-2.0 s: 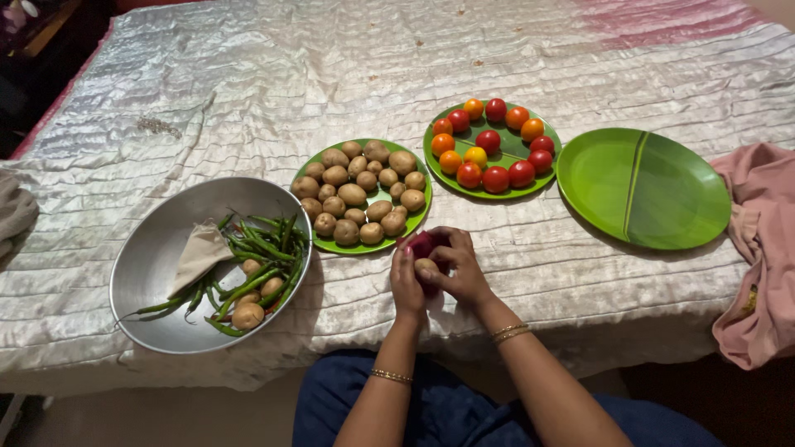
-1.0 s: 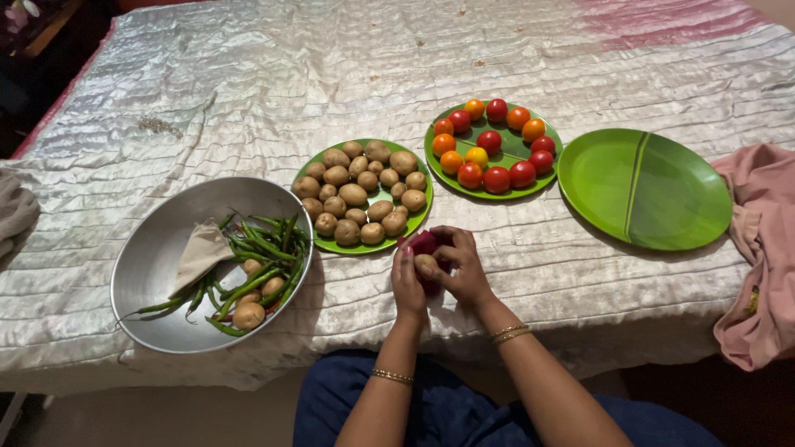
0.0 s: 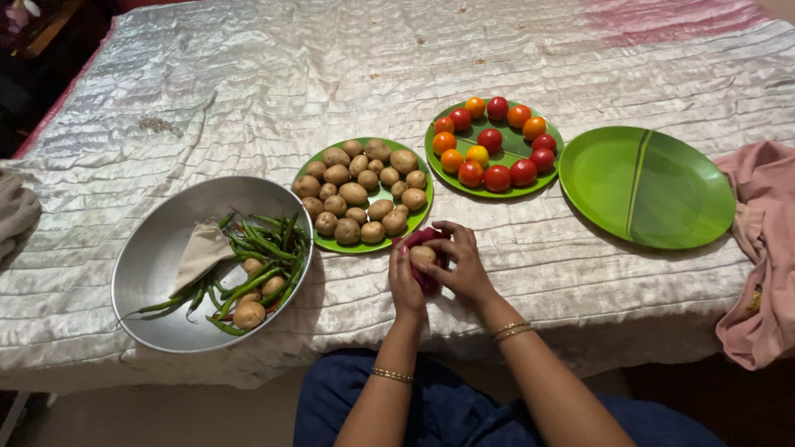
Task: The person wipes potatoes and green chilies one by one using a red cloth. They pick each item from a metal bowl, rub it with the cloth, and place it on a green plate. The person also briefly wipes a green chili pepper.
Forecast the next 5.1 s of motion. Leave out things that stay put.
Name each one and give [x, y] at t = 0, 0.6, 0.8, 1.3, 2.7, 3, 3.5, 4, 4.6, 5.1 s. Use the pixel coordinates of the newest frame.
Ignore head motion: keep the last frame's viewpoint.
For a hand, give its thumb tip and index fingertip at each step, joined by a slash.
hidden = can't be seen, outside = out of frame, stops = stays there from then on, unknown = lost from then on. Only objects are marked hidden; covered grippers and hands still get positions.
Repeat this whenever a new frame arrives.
red cloth: [424, 243] [425, 270] [424, 247] [422, 265] [417, 242] [428, 272] [424, 243] [424, 239] [426, 268] [422, 242]
left hand: [402, 249]/[411, 236] [403, 248]/[415, 235] [404, 249]/[416, 237] [406, 247]/[416, 235] [420, 246]/[423, 234] [413, 247]/[416, 236] [406, 249]/[410, 235] [408, 250]/[413, 237] stops

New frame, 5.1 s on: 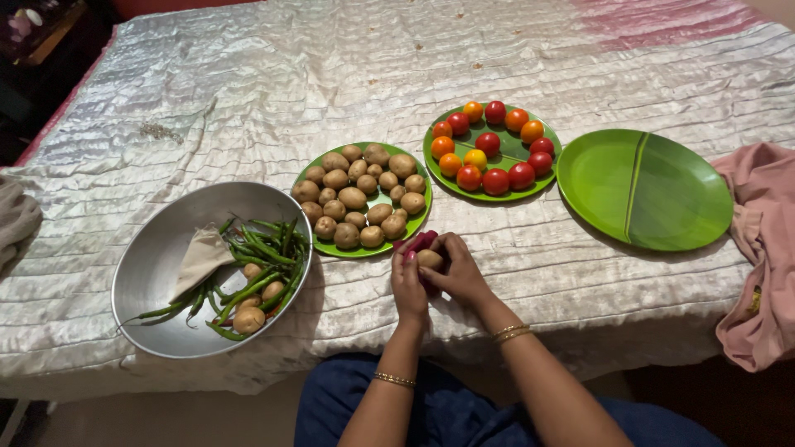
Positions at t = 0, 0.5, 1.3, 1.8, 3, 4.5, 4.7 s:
red cloth: [421, 245] [425, 250] [425, 272] [419, 264] [419, 269] [419, 242] [422, 243]

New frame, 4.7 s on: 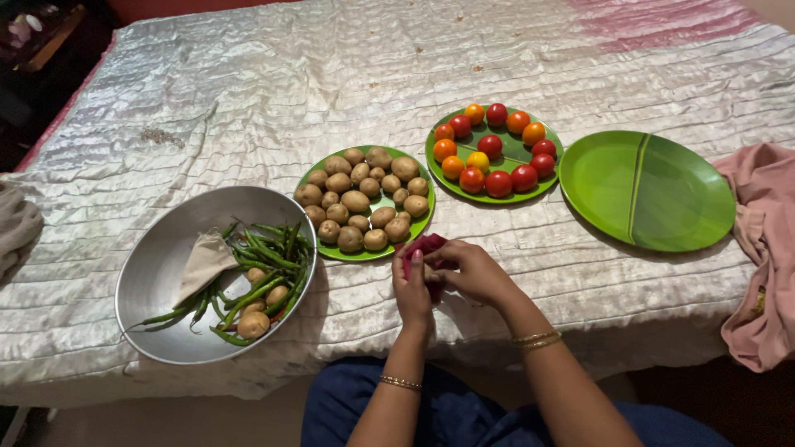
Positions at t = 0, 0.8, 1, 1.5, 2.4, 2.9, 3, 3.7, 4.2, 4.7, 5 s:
red cloth: [424, 247] [423, 246] [427, 246] [424, 247] [432, 248] [425, 251] [425, 251] [441, 261] [435, 264] stops
small brown potato: [429, 269] [431, 260] [425, 267] [432, 260] [426, 273] [438, 259] [438, 257] [455, 250] [391, 216] hidden hidden
left hand: [416, 253]/[416, 244] [420, 252]/[415, 242] [409, 253]/[409, 243] [415, 255]/[424, 246] [409, 258]/[414, 246] [407, 257]/[429, 242] [404, 256]/[426, 243] [453, 265]/[446, 235] [409, 221]/[383, 204] [393, 204]/[385, 180] [394, 202]/[386, 187]
right hand: [435, 278]/[428, 261] [430, 276]/[438, 254] [433, 281]/[431, 266] [429, 274]/[439, 251] [427, 290]/[439, 273] [425, 273]/[439, 248] [422, 272]/[438, 247] [471, 230]/[449, 254] [446, 247]/[447, 258] stops

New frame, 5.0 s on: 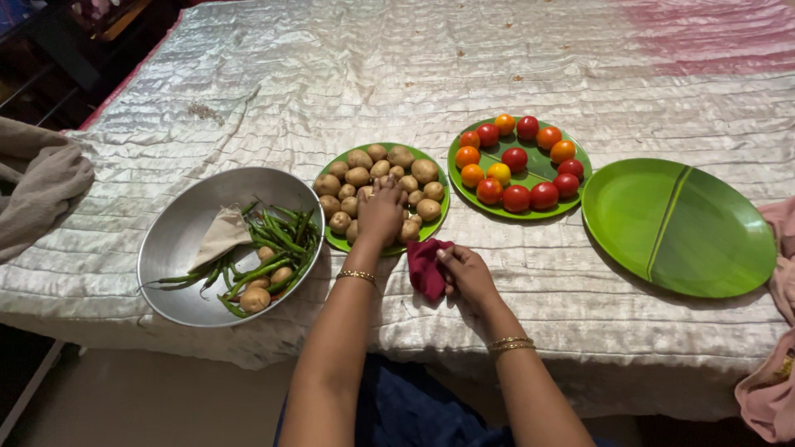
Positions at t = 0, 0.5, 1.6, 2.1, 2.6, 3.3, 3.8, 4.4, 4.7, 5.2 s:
red cloth: [427, 267] [429, 262] [435, 258] [428, 261] [475, 257] [464, 236] [460, 240] stops
round tan potato: [255, 299] [255, 299] [273, 288] [266, 285] [284, 242] [458, 252] [461, 258] [458, 256] [456, 255] [442, 254]
left hand: [404, 196]/[399, 181] [413, 198]/[407, 184] [289, 296]/[270, 254] [283, 289]/[262, 274] [295, 253]/[271, 237] [455, 275]/[450, 243] [460, 277]/[451, 247] [449, 275]/[443, 240] [456, 273]/[446, 241] [449, 271]/[439, 242]
right hand: [441, 251]/[442, 263] [447, 246]/[446, 257] [452, 251]/[452, 253] [418, 291]/[429, 254] [481, 260]/[483, 248] [449, 255]/[449, 237] [472, 238]/[460, 246] [444, 244]/[445, 249] [468, 233]/[454, 242] [455, 244]/[444, 241]

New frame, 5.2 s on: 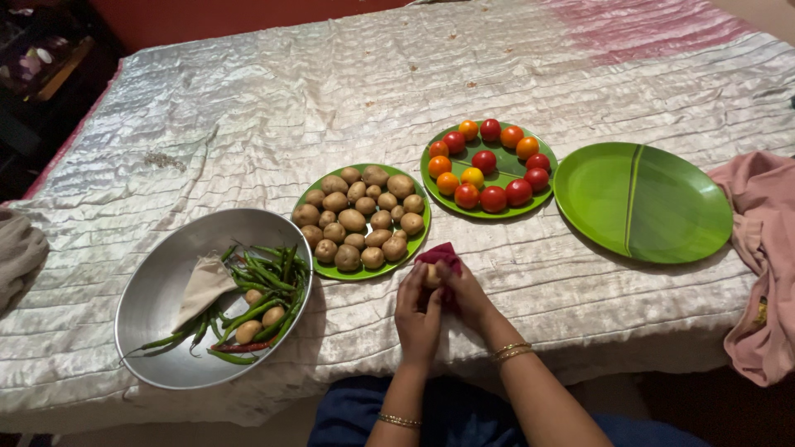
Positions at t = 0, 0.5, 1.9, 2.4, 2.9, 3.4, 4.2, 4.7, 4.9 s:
left hand: [441, 292]/[426, 264] [438, 287]/[422, 263] [443, 289]/[420, 261] [438, 286]/[416, 264] [443, 293]/[427, 263] [449, 288]/[423, 267] [434, 289]/[408, 258] [455, 294]/[426, 268] [441, 290]/[418, 263]

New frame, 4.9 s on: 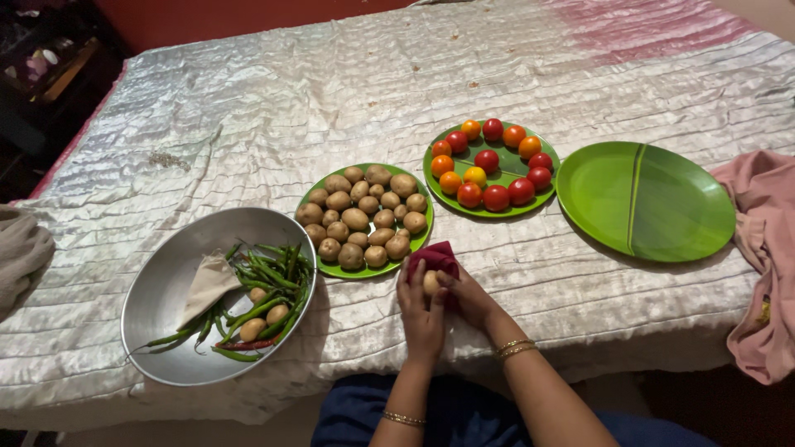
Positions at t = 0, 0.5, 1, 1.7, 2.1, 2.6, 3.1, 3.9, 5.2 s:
right hand: [440, 272]/[428, 258] [445, 260]/[437, 260] [437, 271]/[429, 266] [437, 263]/[430, 260] [447, 260]/[434, 262] [445, 260]/[433, 261] [449, 258]/[430, 263] [455, 255]/[438, 260] [440, 269]/[433, 257]

